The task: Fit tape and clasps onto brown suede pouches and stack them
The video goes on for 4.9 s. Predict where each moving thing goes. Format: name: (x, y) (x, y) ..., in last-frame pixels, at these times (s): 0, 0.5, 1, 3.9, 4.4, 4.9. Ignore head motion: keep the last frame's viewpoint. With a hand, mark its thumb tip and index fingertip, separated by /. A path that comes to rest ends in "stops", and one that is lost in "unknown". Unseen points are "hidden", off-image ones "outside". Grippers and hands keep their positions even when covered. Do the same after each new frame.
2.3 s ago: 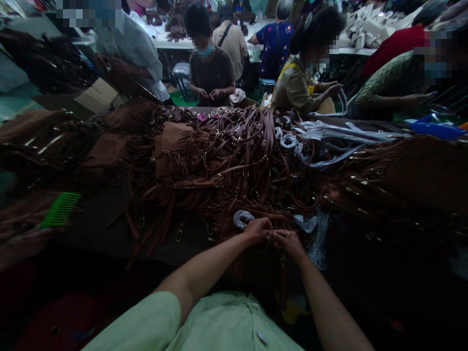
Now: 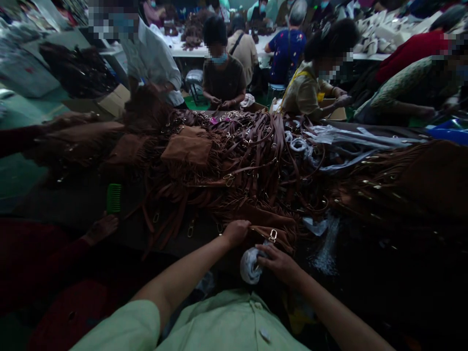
brown suede fringed pouch: (265, 222) (265, 226) (264, 232) hidden hidden hidden
brown suede fringed pouch: (187, 150) (187, 150) (187, 150) (187, 150) (187, 151) (214, 171)
left hand: (248, 230)/(250, 229) (255, 233)/(257, 233) (235, 229)/(232, 227) (278, 215)/(272, 219) (190, 162)/(188, 164) (217, 170)/(217, 172)

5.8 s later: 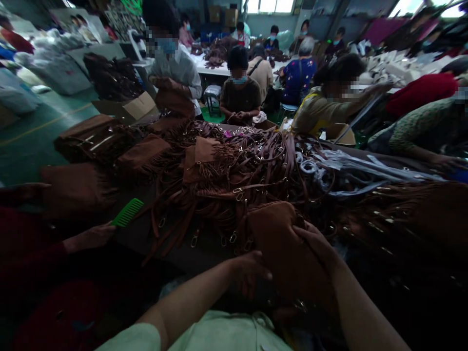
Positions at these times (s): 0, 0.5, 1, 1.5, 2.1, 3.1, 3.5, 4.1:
brown suede fringed pouch: (289, 249) (276, 240) (281, 241) (279, 252) (279, 248) (274, 240) stops
right hand: (291, 226)/(285, 220) (315, 259)/(310, 255) (296, 266)/(294, 271) (298, 268)/(302, 282) (290, 273)/(301, 253) (298, 254)/(291, 249) stops

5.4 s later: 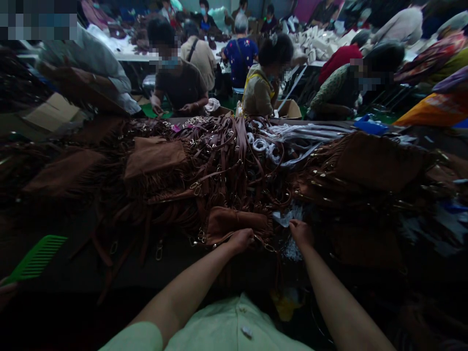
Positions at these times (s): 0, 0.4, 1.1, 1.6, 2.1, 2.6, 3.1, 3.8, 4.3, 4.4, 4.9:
left hand: (252, 240)/(252, 240) (252, 240)/(252, 239) (252, 240)/(252, 240) (251, 241)/(252, 240) (251, 240)/(254, 240) (250, 240)/(253, 239) (243, 242)/(254, 241) (249, 239)/(252, 239) (251, 230)/(251, 233) stops
right hand: (291, 222)/(289, 222) (291, 231)/(291, 228) (291, 225)/(291, 223) (309, 221)/(309, 218) (255, 254)/(253, 261) (258, 257)/(257, 264) (254, 257)/(254, 263) (254, 253)/(255, 253) (256, 236)/(252, 238) (254, 233)/(251, 234) (253, 232)/(252, 232)

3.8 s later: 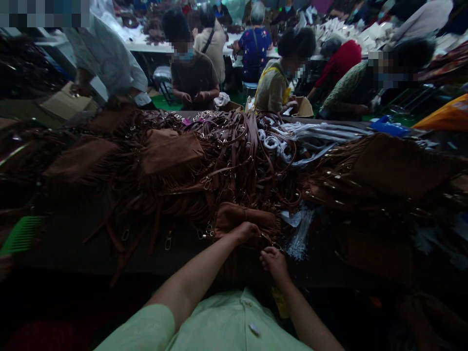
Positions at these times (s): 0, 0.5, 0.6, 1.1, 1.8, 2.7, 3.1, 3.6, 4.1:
coiled white-wrapped strap with clasps: (271, 142) (271, 142) (271, 142) (271, 142) (274, 141) (239, 223) (222, 236) stops
left hand: (257, 236)/(260, 236) (259, 227)/(259, 230) (259, 226)/(258, 229) (258, 225)/(258, 228) (273, 147)/(274, 147) (243, 231)/(237, 227) (258, 217)/(259, 215) (257, 231)/(260, 229) (260, 230)/(261, 231)
right hand: (262, 250)/(262, 250) (264, 233)/(260, 235) (262, 230)/(259, 231) (261, 229)/(259, 229) (263, 231)/(260, 231) stops

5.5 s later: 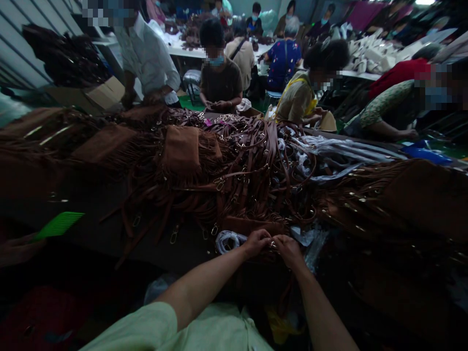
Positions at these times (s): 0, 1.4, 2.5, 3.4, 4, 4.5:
coiled white-wrapped strap with clasps: (229, 243) (229, 243) (229, 243) (253, 255) (255, 273) (249, 257)
left hand: (271, 241)/(272, 241) (271, 244)/(271, 242) (270, 246)/(267, 242) (248, 255)/(248, 241) (250, 249)/(250, 248) (245, 248)/(250, 241)
right hand: (274, 236)/(273, 242) (271, 242)/(275, 253) (271, 247)/(271, 254) (264, 252)/(261, 240) (267, 263)/(261, 258) (251, 261)/(251, 250)

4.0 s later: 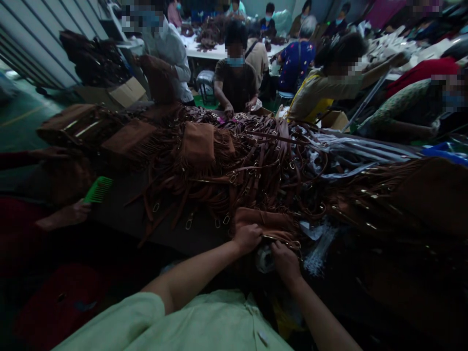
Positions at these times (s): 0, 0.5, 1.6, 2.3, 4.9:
coiled white-wrapped strap with clasps: (265, 258) (259, 245) hidden hidden hidden
left hand: (261, 237)/(260, 237) (257, 236)/(261, 231) (256, 238)/(262, 235) (237, 246)/(235, 240) (205, 163)/(193, 149)
right hand: (277, 252)/(271, 247) (261, 250)/(261, 240) (268, 241)/(268, 239) (253, 251)/(256, 255) unknown

